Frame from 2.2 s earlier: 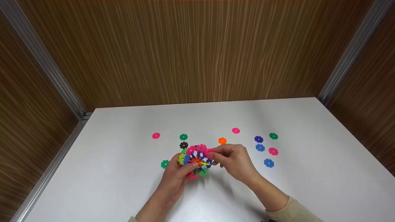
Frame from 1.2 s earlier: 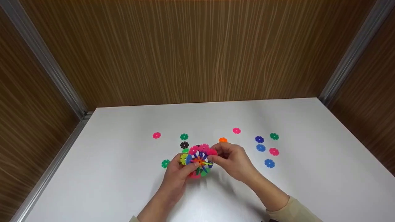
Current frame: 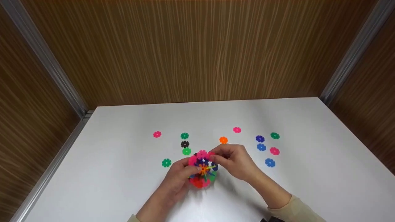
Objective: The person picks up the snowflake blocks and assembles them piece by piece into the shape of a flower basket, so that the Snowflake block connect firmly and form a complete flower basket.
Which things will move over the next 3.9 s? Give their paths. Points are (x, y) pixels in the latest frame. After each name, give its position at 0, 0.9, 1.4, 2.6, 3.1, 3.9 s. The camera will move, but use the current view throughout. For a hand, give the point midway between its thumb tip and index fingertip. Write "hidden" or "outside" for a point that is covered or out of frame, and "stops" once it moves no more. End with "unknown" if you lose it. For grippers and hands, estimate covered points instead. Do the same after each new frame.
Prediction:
multicolored snowflake block basket: (203, 168) (195, 161) (195, 162) (197, 162) (199, 164) (200, 165)
light blue snowflake block: (270, 163) (270, 163) (265, 163) (213, 156) (213, 160) (211, 155)
left hand: (206, 160) (195, 154) (195, 154) (199, 154) (202, 156) (202, 159)
right hand: (212, 155) (267, 151) (264, 162) (216, 155) (215, 159) (222, 145)

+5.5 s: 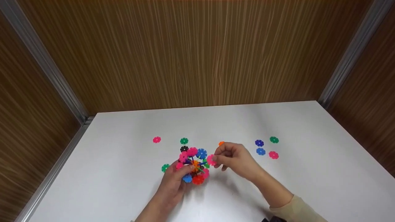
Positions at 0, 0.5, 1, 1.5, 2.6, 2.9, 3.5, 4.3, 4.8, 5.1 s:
light blue snowflake block: hidden (202, 153) (204, 151) (201, 151) (199, 149) (198, 148) (197, 147) (200, 148) stops
pink snowflake block: hidden (208, 163) (211, 158) (210, 158) (208, 156) (206, 153) (206, 152) (208, 153) (208, 155) (209, 158)
light blue snowflake block: (260, 151) (260, 151) (260, 151) (260, 151) (233, 158) (213, 162) (212, 162) (212, 163) (209, 165) (208, 168)

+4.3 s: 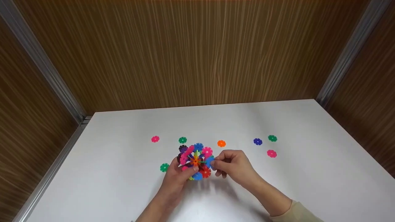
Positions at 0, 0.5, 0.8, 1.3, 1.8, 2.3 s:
multicolored snowflake block basket: (195, 162) (194, 162) (195, 164) (193, 165) (197, 170) (203, 176)
light blue snowflake block: (198, 147) (198, 149) (199, 150) (197, 152) (203, 157) hidden
pink snowflake block: (207, 152) (207, 154) (207, 157) (205, 161) (210, 168) (215, 180)
light blue snowflake block: (210, 162) (207, 164) (206, 167) (203, 172) (207, 179) (210, 189)
left hand: (198, 157) (195, 157) (193, 156) (190, 153) (195, 155) (203, 159)
right hand: (215, 163) (213, 165) (217, 161) (226, 145) (212, 156) (218, 162)

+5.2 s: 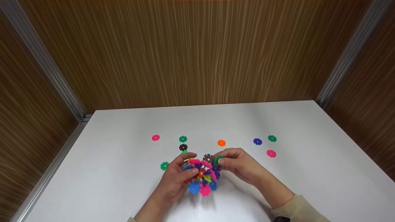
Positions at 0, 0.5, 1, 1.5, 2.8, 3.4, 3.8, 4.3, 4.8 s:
multicolored snowflake block basket: (202, 175) (207, 180) (208, 182) (208, 183) (207, 170) (212, 170) (212, 165) (212, 160) (212, 160)
light blue snowflake block: (194, 188) (196, 192) (196, 194) (195, 196) (198, 181) hidden hidden hidden hidden
green snowflake block: (218, 161) (212, 155) (209, 163) (210, 168) hidden hidden hidden hidden hidden
left hand: (201, 160) (207, 166) (208, 168) (209, 169) (207, 156) (204, 156) (205, 156) (196, 149) (175, 147)
right hand: (220, 158) (216, 151) (212, 159) (211, 161) (224, 163) (228, 160) (228, 155) (243, 144) (275, 145)

